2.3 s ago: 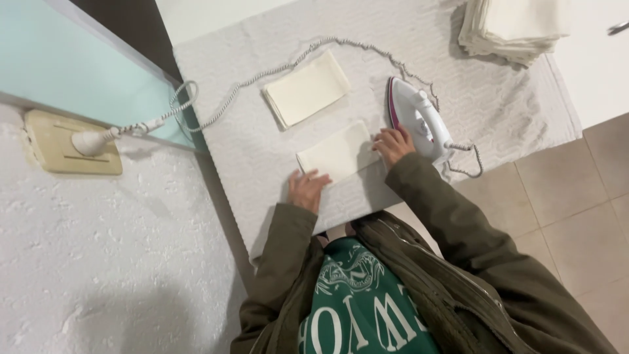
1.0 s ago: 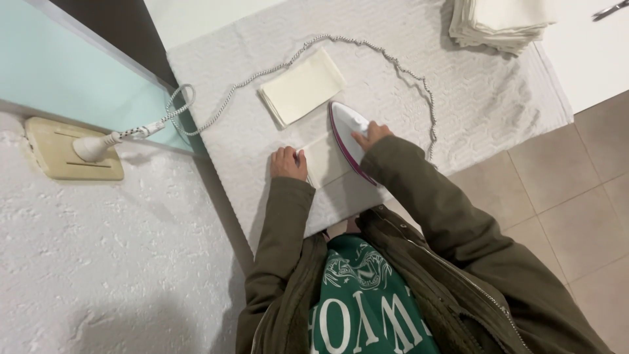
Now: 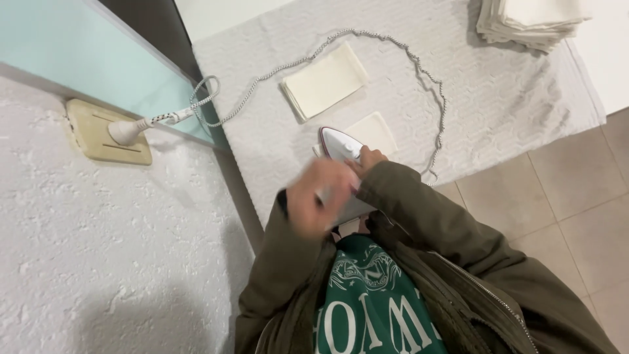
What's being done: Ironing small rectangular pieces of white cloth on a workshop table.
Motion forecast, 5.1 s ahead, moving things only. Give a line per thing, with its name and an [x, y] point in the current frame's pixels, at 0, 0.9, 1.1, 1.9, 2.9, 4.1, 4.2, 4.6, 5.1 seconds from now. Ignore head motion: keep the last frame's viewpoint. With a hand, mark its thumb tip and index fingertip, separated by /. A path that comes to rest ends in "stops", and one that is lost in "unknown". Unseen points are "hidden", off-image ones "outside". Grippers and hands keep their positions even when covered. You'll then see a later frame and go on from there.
white and magenta iron: [345, 152] [336, 159] [334, 153] [340, 156] [346, 154] [365, 136] [366, 134] [382, 127] [453, 112]
left hand: [347, 186]/[349, 184] [295, 238]/[302, 227] [284, 223]/[288, 211] [309, 161]/[299, 140] [311, 161]/[299, 140] [332, 161]/[325, 138] [332, 161]/[325, 137] [329, 152]/[323, 140] [335, 152]/[328, 145]
right hand: [345, 161]/[362, 154] [338, 161]/[354, 157] [336, 159]/[353, 157] [340, 161]/[359, 158] [344, 158]/[363, 156] [364, 136]/[381, 139] [367, 135]/[386, 135] [382, 121]/[401, 124] [382, 124]/[377, 92]

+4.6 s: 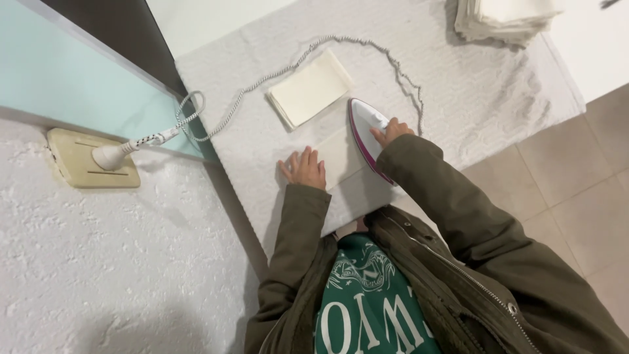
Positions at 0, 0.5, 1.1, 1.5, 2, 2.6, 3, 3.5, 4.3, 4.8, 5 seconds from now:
white and magenta iron: [371, 135] [440, 118] [440, 118] [440, 118] [440, 118] [440, 118] [440, 118] [422, 103] [391, 145] [384, 137] [384, 146]
small white rectangular cloth: [337, 155] [355, 142] [333, 101] [321, 88] stops
small white rectangular cloth: [516, 10] [516, 10] [516, 10] [516, 10] [546, 13] [416, 94] [361, 162] [352, 162] stops
left hand: [322, 162]/[315, 150] [327, 161]/[320, 155] [296, 113]/[290, 107] [271, 119]/[264, 113] [284, 118]/[278, 112] [373, 117]/[388, 106] [347, 157]/[351, 144] [322, 170]/[325, 165] [320, 161]/[321, 166] stops
right hand: [372, 129]/[391, 130] [372, 133]/[365, 101] [347, 80]/[347, 71] [449, 6]/[444, 5] [510, 30]/[516, 25] [422, 130]/[423, 118] [399, 137]/[391, 131] [429, 110]/[441, 84] [395, 145]/[409, 146] [386, 132]/[404, 137] [386, 142]/[402, 144]

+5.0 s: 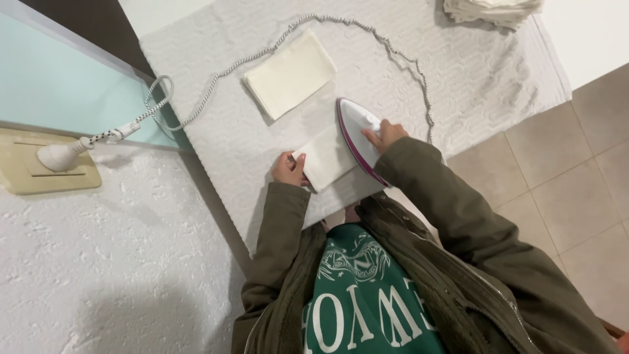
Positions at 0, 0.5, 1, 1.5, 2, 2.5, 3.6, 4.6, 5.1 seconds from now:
white and magenta iron: [362, 137] [348, 141] [343, 136] [340, 128] [347, 134] [354, 127] [370, 129] [387, 128] [344, 145]
left hand: [301, 154]/[297, 154] [301, 156]/[295, 151] [332, 160]/[320, 137] [335, 161]/[320, 136] [336, 159]/[323, 134] [336, 159]/[328, 133] [337, 163]/[329, 136] [336, 162]/[327, 136] [281, 173]/[270, 154]
right hand: [363, 132]/[380, 134] [350, 144]/[369, 140] [345, 138]/[363, 138] [341, 130]/[362, 131] [349, 135]/[368, 135] [356, 127]/[375, 131] [371, 124]/[389, 130] [390, 120]/[410, 124] [350, 144]/[364, 143]

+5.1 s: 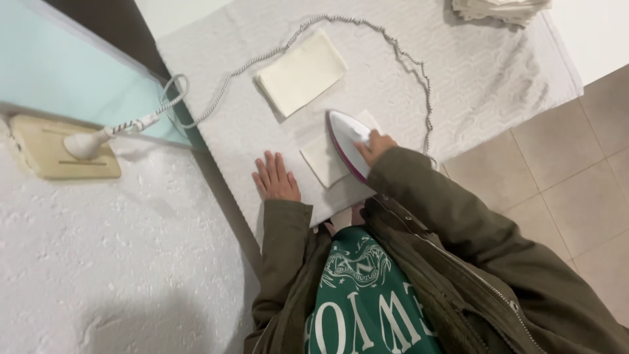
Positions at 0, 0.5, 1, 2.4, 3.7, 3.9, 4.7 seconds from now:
white and magenta iron: [351, 144] [323, 148] [319, 153] [313, 160] [315, 160] [333, 174] [332, 175]
right hand: [357, 142]/[371, 141] [325, 150]/[343, 147] [319, 154]/[338, 150] [315, 160]/[336, 155] [316, 163]/[336, 160] [336, 176]/[354, 171] [338, 179]/[355, 172]

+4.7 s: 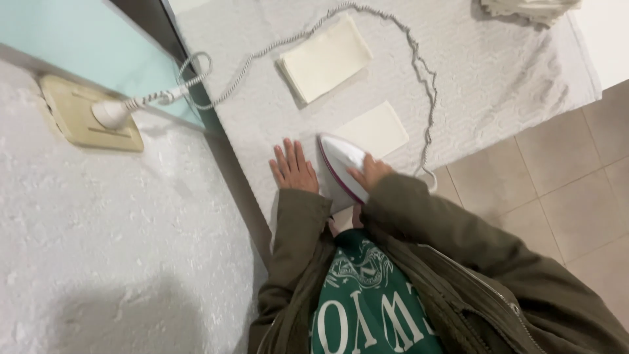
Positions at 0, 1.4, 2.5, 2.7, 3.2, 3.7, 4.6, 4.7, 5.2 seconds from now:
white and magenta iron: [344, 165] [336, 152] [343, 134] [359, 145] [356, 132] [369, 137] [374, 127] [380, 131] [382, 116]
left hand: [307, 163]/[295, 142] [311, 165]/[298, 145] [318, 161]/[299, 141] [317, 161]/[299, 140] [342, 155]/[330, 132] stops
right hand: [350, 170]/[367, 164] [339, 156]/[360, 155] [346, 134]/[366, 135] [363, 147]/[381, 145] [359, 132]/[380, 134] [371, 136]/[391, 137] [377, 122]/[394, 127] [383, 125]/[402, 129] [383, 108]/[403, 114]

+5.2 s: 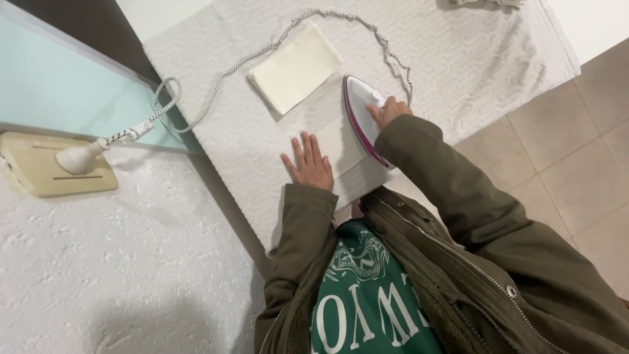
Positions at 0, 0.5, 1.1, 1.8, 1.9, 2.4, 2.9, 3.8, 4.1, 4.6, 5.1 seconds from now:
white and magenta iron: [367, 115] [368, 119] [388, 106] [421, 95] [421, 95] [421, 95] [406, 91] [333, 139] [324, 139] [322, 146] [320, 142]
small white rectangular cloth: [338, 145] [338, 145] [338, 145] [338, 155] [343, 154] [346, 134] [368, 125] stops
left hand: [325, 158]/[311, 136] [325, 157]/[311, 135] [323, 157]/[307, 136] [315, 153]/[310, 151] [313, 153]/[307, 151] [326, 172]/[334, 166] [310, 151]/[301, 135] [291, 155]/[290, 145] [288, 157]/[288, 151] [293, 152]/[290, 145] [287, 154]/[278, 138]
right hand: [367, 107]/[389, 111] [369, 110]/[390, 113] [392, 98]/[412, 98] [353, 136]/[337, 123] [357, 131]/[350, 122] [396, 129]/[381, 125] [409, 90]/[416, 86] [330, 141]/[347, 135] [322, 144]/[341, 141] [321, 151]/[340, 144] [320, 145]/[341, 142]

